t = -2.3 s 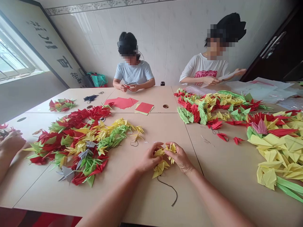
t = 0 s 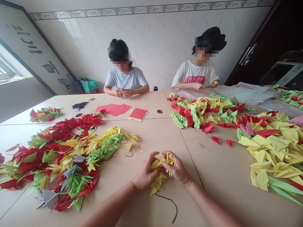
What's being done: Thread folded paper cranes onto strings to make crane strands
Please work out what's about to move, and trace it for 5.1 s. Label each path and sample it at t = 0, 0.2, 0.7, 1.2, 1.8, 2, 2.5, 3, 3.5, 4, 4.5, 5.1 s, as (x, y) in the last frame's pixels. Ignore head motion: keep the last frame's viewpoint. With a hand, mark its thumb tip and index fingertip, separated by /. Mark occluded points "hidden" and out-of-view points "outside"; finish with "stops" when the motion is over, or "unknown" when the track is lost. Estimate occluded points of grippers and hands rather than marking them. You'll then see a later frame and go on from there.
left hand: (159, 169)/(160, 154) (159, 169)/(160, 154) (160, 168)/(161, 155) (161, 170)/(159, 152) (161, 166)/(159, 158) (161, 166)/(160, 161) (160, 165)/(159, 160) (160, 166)/(158, 161) (161, 166)/(160, 161) (160, 166)/(159, 161) (161, 167)/(158, 162) (162, 169)/(157, 164)

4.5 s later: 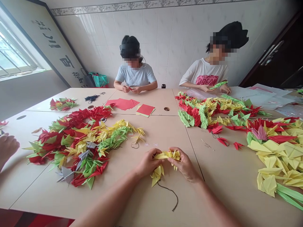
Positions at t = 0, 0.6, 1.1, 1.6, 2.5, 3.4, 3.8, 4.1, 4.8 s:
yellow paper crane strand: (165, 161) (164, 162) (166, 158) (167, 153) (169, 151) stops
left hand: (165, 160)/(162, 156) (166, 162)/(162, 157) (160, 161)/(161, 149) (156, 154)/(157, 146) (147, 153)/(151, 141) (142, 151)/(147, 141) (142, 151)/(147, 140) (142, 151)/(146, 141) (141, 149)/(146, 144)
right hand: (169, 157)/(169, 150) (167, 159)/(167, 151) (172, 155)/(173, 149) (173, 156)/(175, 145) (185, 151)/(187, 143) (186, 153)/(187, 146) (186, 150)/(187, 145) stops

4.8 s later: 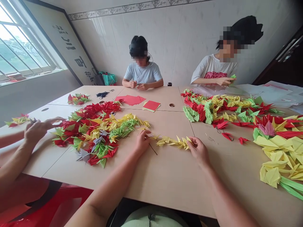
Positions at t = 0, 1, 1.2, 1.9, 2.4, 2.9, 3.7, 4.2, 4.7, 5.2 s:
left hand: (147, 139)/(151, 134) (148, 137)/(151, 134) (148, 136)/(151, 134) (152, 134)/(154, 133) (154, 135)/(155, 134) (153, 135)/(155, 134) (154, 135)/(156, 134) (155, 135)/(156, 135) (154, 135)/(155, 134) (170, 142)/(172, 133)
right hand: (187, 140)/(188, 138) (187, 140)/(189, 137) (188, 139)/(188, 137) (186, 141)/(187, 137) (187, 141)/(187, 137) (187, 141)/(187, 137) (186, 140)/(188, 137) (187, 140)/(187, 137) (187, 140)/(187, 137) (182, 147)/(183, 132)

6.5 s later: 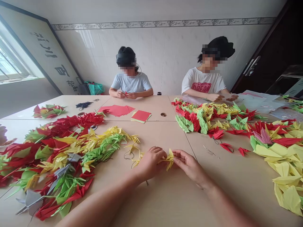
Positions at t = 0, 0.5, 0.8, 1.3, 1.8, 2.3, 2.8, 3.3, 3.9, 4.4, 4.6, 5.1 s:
yellow paper crane strand: (167, 159) (167, 160) (168, 162) (168, 161) (166, 160) (168, 160) (168, 160) (170, 162) (171, 161) (173, 161) stops
left hand: (168, 163)/(167, 161) (168, 162)/(166, 161) (166, 159)/(166, 160) (166, 159)/(166, 158) (172, 166)/(170, 153) (171, 166)/(169, 158) (173, 168)/(170, 160) (171, 170)/(171, 153) (171, 168)/(171, 152) (171, 169)/(172, 152) (170, 170)/(172, 152) (172, 171)/(172, 147)
right hand: (173, 158)/(169, 152) (174, 157)/(170, 155) (175, 156)/(174, 158) (176, 154)/(176, 157) (175, 158)/(173, 157) (179, 154)/(176, 155) (173, 161)/(172, 155) (178, 154)/(176, 150) (178, 155)/(173, 148) (175, 158)/(175, 147) (176, 157)/(175, 146) (172, 165)/(172, 147)

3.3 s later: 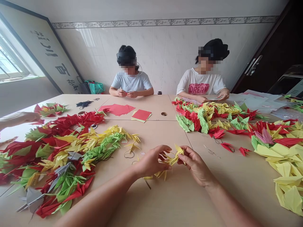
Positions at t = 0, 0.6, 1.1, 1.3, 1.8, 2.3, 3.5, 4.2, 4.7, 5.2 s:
yellow paper crane strand: (170, 161) (171, 160) (174, 160) (173, 160) (175, 160) (177, 158) (175, 157) (168, 157) (167, 163) (167, 167)
left hand: (171, 169)/(171, 152) (171, 167)/(172, 151) (172, 168)/(172, 151) (170, 169)/(172, 151) (172, 170)/(172, 147) (170, 171)/(173, 147) (168, 164)/(171, 147) (172, 159)/(170, 149) (169, 153)/(168, 157) (173, 160)/(167, 161)
right hand: (178, 153)/(176, 150) (178, 154)/(174, 147) (176, 157)/(175, 146) (176, 156)/(176, 145) (173, 164)/(172, 146) (178, 156)/(179, 143) (180, 152)/(181, 141) (176, 158)/(172, 144) (174, 159)/(170, 152) (173, 161)/(173, 163)

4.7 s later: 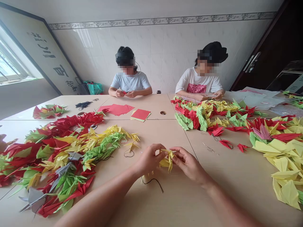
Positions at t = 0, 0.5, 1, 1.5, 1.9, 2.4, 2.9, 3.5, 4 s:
left hand: (168, 151)/(167, 155) (171, 158)/(166, 159) (172, 159)/(167, 160) (170, 158)/(167, 160) (170, 159)/(169, 162) (165, 147)/(166, 154) (165, 146)/(166, 151) (170, 154)/(167, 143) (166, 153)/(167, 148)
right hand: (173, 156)/(169, 150) (172, 159)/(172, 161) (172, 160)/(172, 163) (171, 158)/(174, 164) (172, 159)/(175, 165) (173, 157)/(169, 155) (173, 157)/(169, 155) (176, 151)/(175, 152) (171, 159)/(168, 153)

